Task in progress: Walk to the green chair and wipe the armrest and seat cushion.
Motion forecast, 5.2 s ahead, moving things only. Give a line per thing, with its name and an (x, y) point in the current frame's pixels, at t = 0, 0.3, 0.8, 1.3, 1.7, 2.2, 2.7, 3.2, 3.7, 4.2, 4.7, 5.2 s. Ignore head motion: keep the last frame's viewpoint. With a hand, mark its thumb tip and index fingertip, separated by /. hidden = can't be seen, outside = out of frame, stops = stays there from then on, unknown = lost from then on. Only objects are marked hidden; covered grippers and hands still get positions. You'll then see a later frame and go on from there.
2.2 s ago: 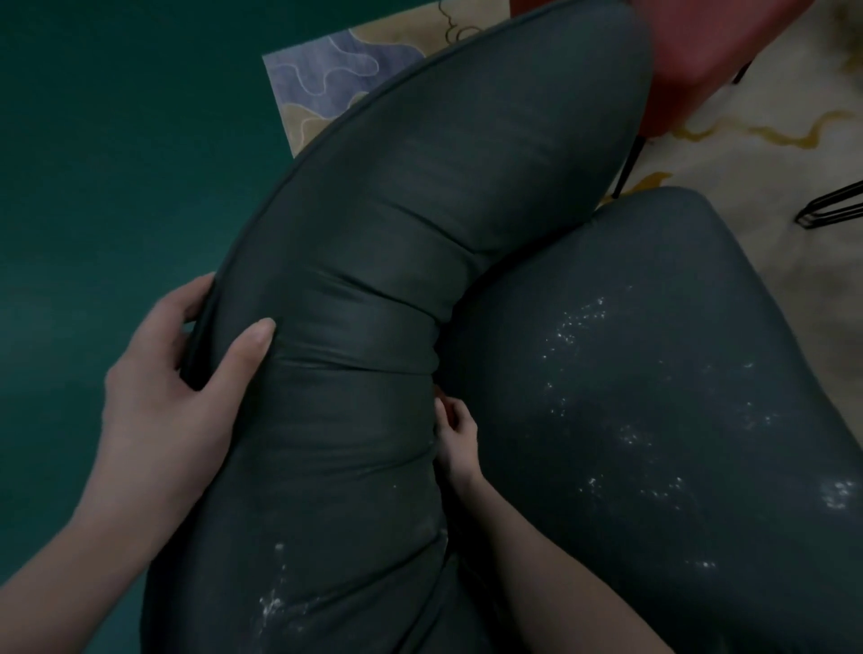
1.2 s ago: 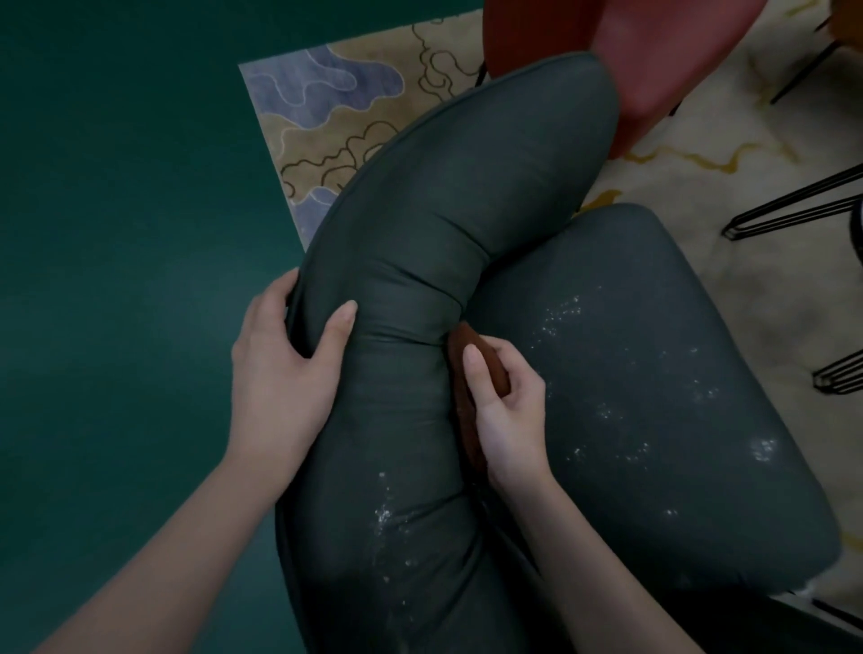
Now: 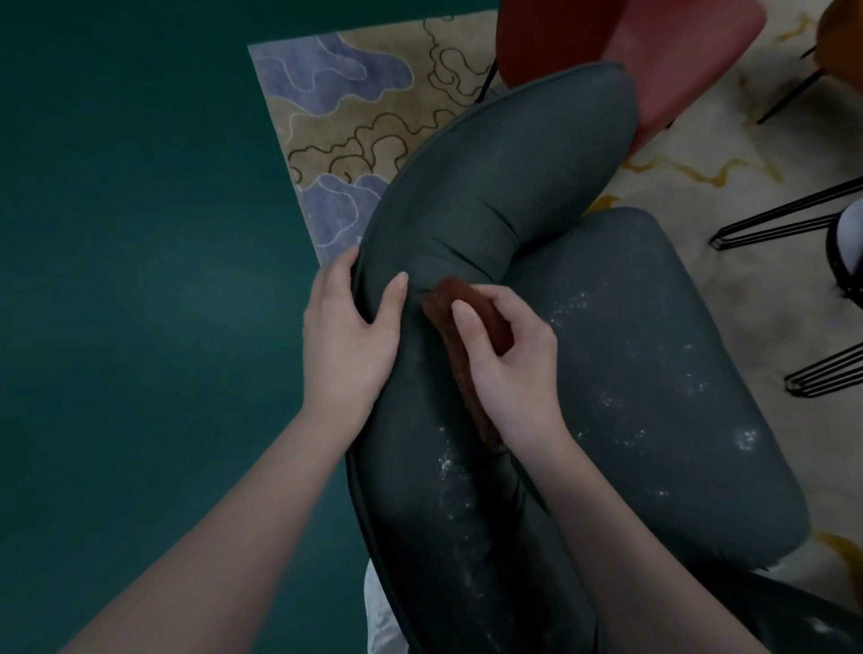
brown cloth: (469, 337) (466, 374) (458, 410) (488, 486) (472, 501) (507, 478) (524, 452) (483, 389) (461, 412) (469, 416) (522, 444) (538, 477)
left hand: (398, 272)/(361, 242) (399, 274)/(361, 243) (388, 319)/(351, 278) (393, 341)/(348, 293) (393, 341)/(346, 299) (423, 378)/(346, 328) (418, 380)/(352, 333) (430, 380)/(360, 337) (420, 387)/(363, 338) (419, 379)/(365, 340) (413, 380)/(364, 341) (422, 384)/(356, 339)
right hand: (460, 303)/(453, 297) (448, 345)/(440, 337) (439, 396)/(434, 382) (469, 470)/(462, 453) (451, 495)/(446, 478) (495, 456)/(486, 447) (521, 423)/(510, 414) (478, 384)/(473, 386) (458, 412)/(454, 413) (461, 415)/(456, 421) (509, 420)/(497, 425) (531, 461)/(514, 453)

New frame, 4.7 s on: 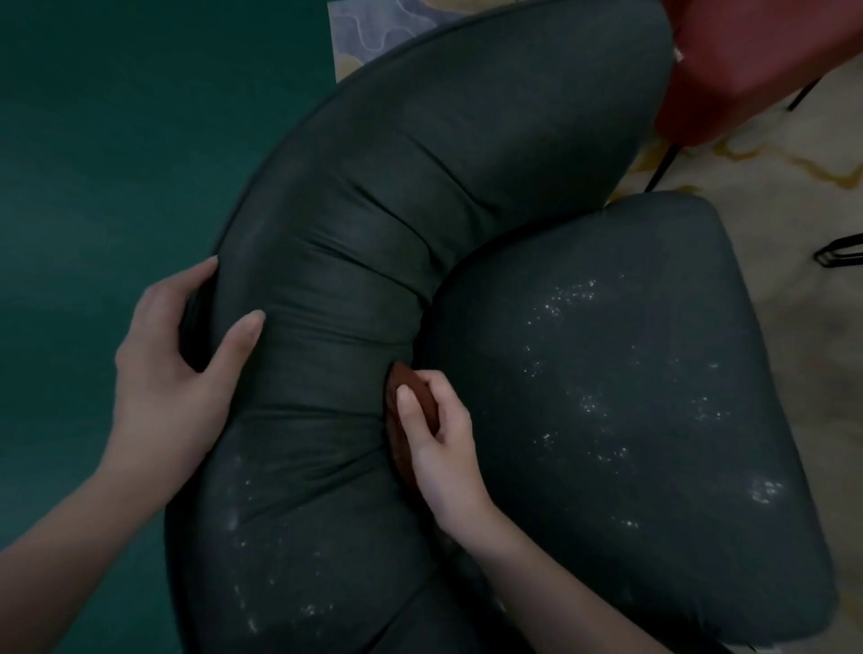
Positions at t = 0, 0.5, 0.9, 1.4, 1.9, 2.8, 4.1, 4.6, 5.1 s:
brown cloth: (409, 415) (377, 445) (421, 438) (427, 373) (408, 390) (396, 462) (357, 423) (265, 437) (212, 457)
left hand: (258, 312)/(215, 262) (251, 314)/(215, 260) (258, 313)/(218, 264) (253, 312)/(219, 261) (255, 312)/(218, 263) (253, 310)/(216, 260) (195, 420)/(168, 360) (177, 480)/(167, 435) (164, 548)/(166, 497)
right hand: (399, 386)/(389, 390) (366, 424)/(365, 415) (409, 403)/(401, 410) (427, 337)/(415, 336) (400, 346)/(392, 344) (375, 418)/(369, 422) (332, 385)/(342, 367) (230, 424)/(233, 398) (182, 456)/(177, 435)

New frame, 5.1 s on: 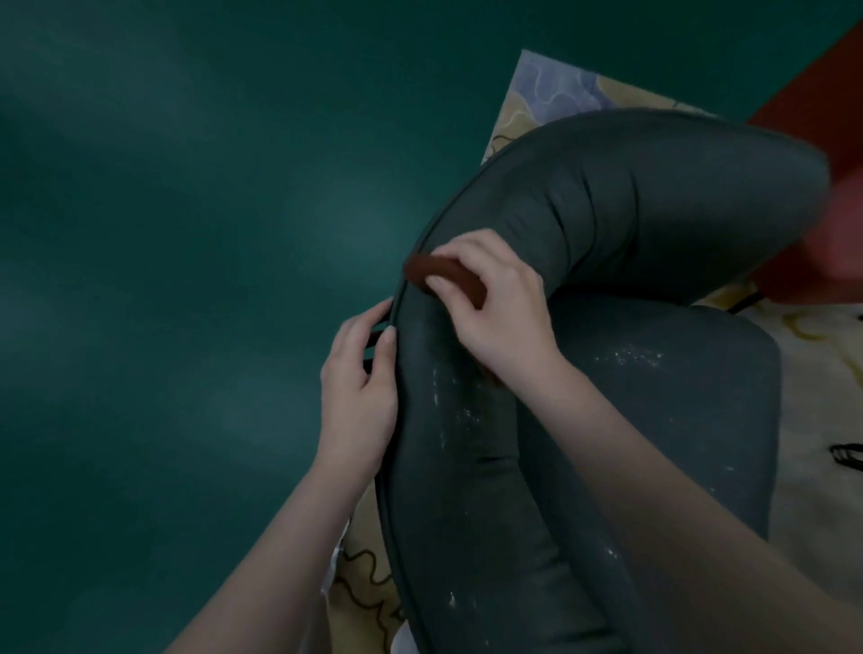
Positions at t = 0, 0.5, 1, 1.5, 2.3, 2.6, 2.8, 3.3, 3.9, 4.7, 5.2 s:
brown cloth: (450, 287) (479, 357) (501, 385) (523, 375) (481, 396) (496, 392) (514, 390) (532, 392) (513, 383) (494, 400) (486, 400)
left hand: (389, 327)/(397, 299) (384, 329)/(394, 301) (445, 289)/(416, 251) (447, 291)/(417, 248) (448, 292)/(427, 252) (450, 294)/(424, 251) (452, 290)/(422, 253) (445, 294)/(420, 254) (444, 292)/(419, 254) (437, 291)/(419, 256) (437, 291)/(419, 256)
right hand: (439, 275)/(436, 263) (468, 336)/(470, 325) (493, 364)/(496, 353) (519, 367)/(514, 363) (468, 390)/(465, 389) (480, 384)/(475, 384) (499, 377)/(491, 373) (520, 362)/(514, 355) (507, 354)/(500, 344) (486, 376)/(481, 363) (479, 376)/(477, 360)

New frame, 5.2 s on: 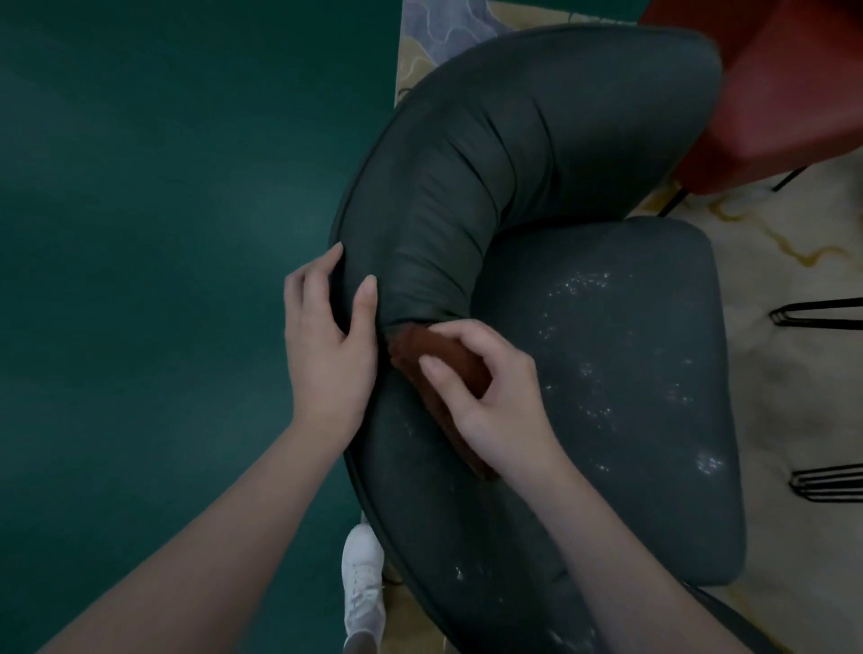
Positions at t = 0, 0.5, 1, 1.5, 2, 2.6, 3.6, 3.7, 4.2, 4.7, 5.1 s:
brown cloth: (442, 376) (476, 399) (459, 384) (432, 413) (423, 431) (395, 470) (503, 501) (509, 452) (522, 427) (478, 413) (468, 420)
left hand: (364, 279)/(336, 247) (367, 280)/(336, 245) (335, 359)/(329, 328) (341, 410)/(333, 385) (349, 451)/(339, 423) (376, 505)/(350, 479) (377, 429)/(336, 395) (382, 413)/(327, 385) (395, 414)/(325, 389) (395, 413)/(327, 389) (392, 421)/(330, 388)
right hand: (428, 355)/(423, 339) (460, 371)/(454, 358) (442, 364)/(439, 347) (409, 402)/(400, 381) (399, 434)/(386, 419) (382, 476)/(367, 462) (479, 485)/(471, 464) (487, 437)/(481, 418) (506, 406)/(498, 396) (460, 414)/(458, 414) (449, 423)/(446, 424)

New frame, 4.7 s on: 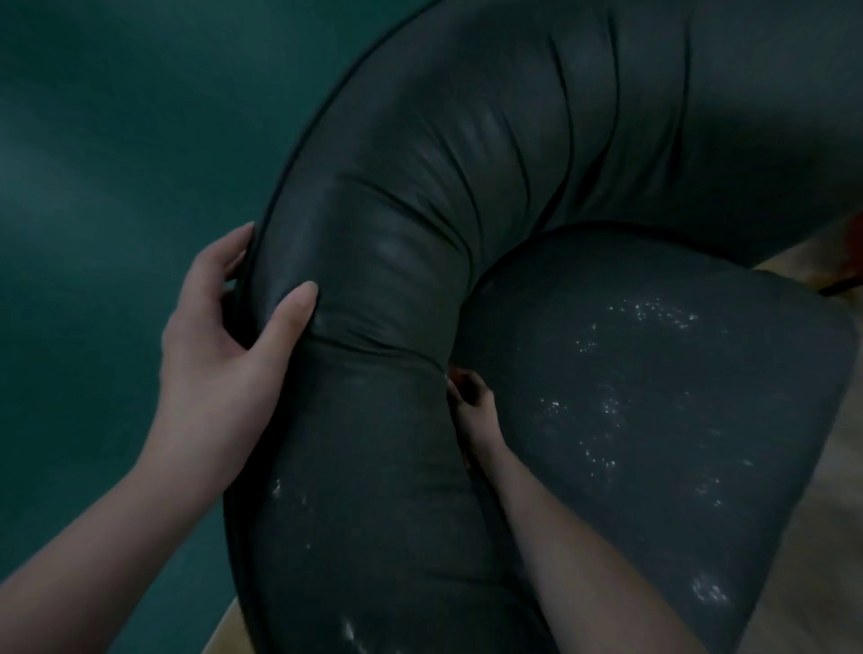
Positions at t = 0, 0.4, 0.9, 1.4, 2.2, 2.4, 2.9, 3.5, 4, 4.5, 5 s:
brown cloth: (461, 386) (450, 390) (457, 380) (471, 395) (390, 364) (381, 375) (383, 414) (372, 411) (345, 472) (310, 504) (380, 564)
left hand: (309, 281)/(256, 224) (302, 287)/(257, 222) (306, 287)/(254, 224) (308, 284)/(256, 226) (284, 275)/(256, 227) (285, 279)/(255, 227) (285, 279)/(261, 227) (268, 305)/(261, 256) (245, 396)/(239, 344) (244, 409)/(235, 353) (245, 391)/(243, 347)
right hand: (441, 377)/(440, 377) (429, 382)/(426, 383) (443, 372)/(435, 376) (455, 370)/(446, 369) (365, 347)/(374, 328) (365, 349)/(370, 328) (367, 389)/(365, 367) (346, 379)/(372, 359) (342, 478)/(327, 444) (305, 503)/(285, 473) (367, 559)/(349, 535)

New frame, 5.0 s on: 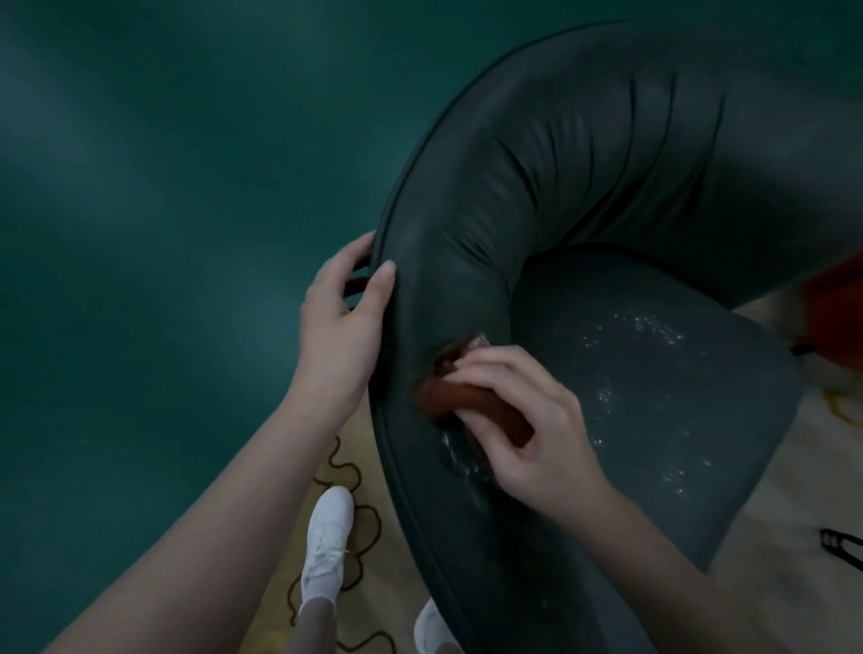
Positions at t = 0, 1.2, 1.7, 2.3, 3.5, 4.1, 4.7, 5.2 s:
brown cloth: (472, 399) (476, 384) (481, 395) (510, 381) (527, 389) (471, 445) (475, 506) (491, 521)
left hand: (390, 261)/(383, 236) (450, 265)/(378, 203) (448, 265)/(377, 203) (442, 266)/(376, 208) (449, 263)/(374, 204) (386, 356)/(357, 304) (380, 369)/(357, 316) (387, 367)/(357, 318)
right hand: (460, 396)/(453, 375) (459, 379)/(457, 374) (455, 389)/(455, 384) (503, 359)/(491, 355) (522, 372)/(517, 354) (465, 451)/(453, 422) (464, 503)/(455, 476) (479, 517)/(466, 495)

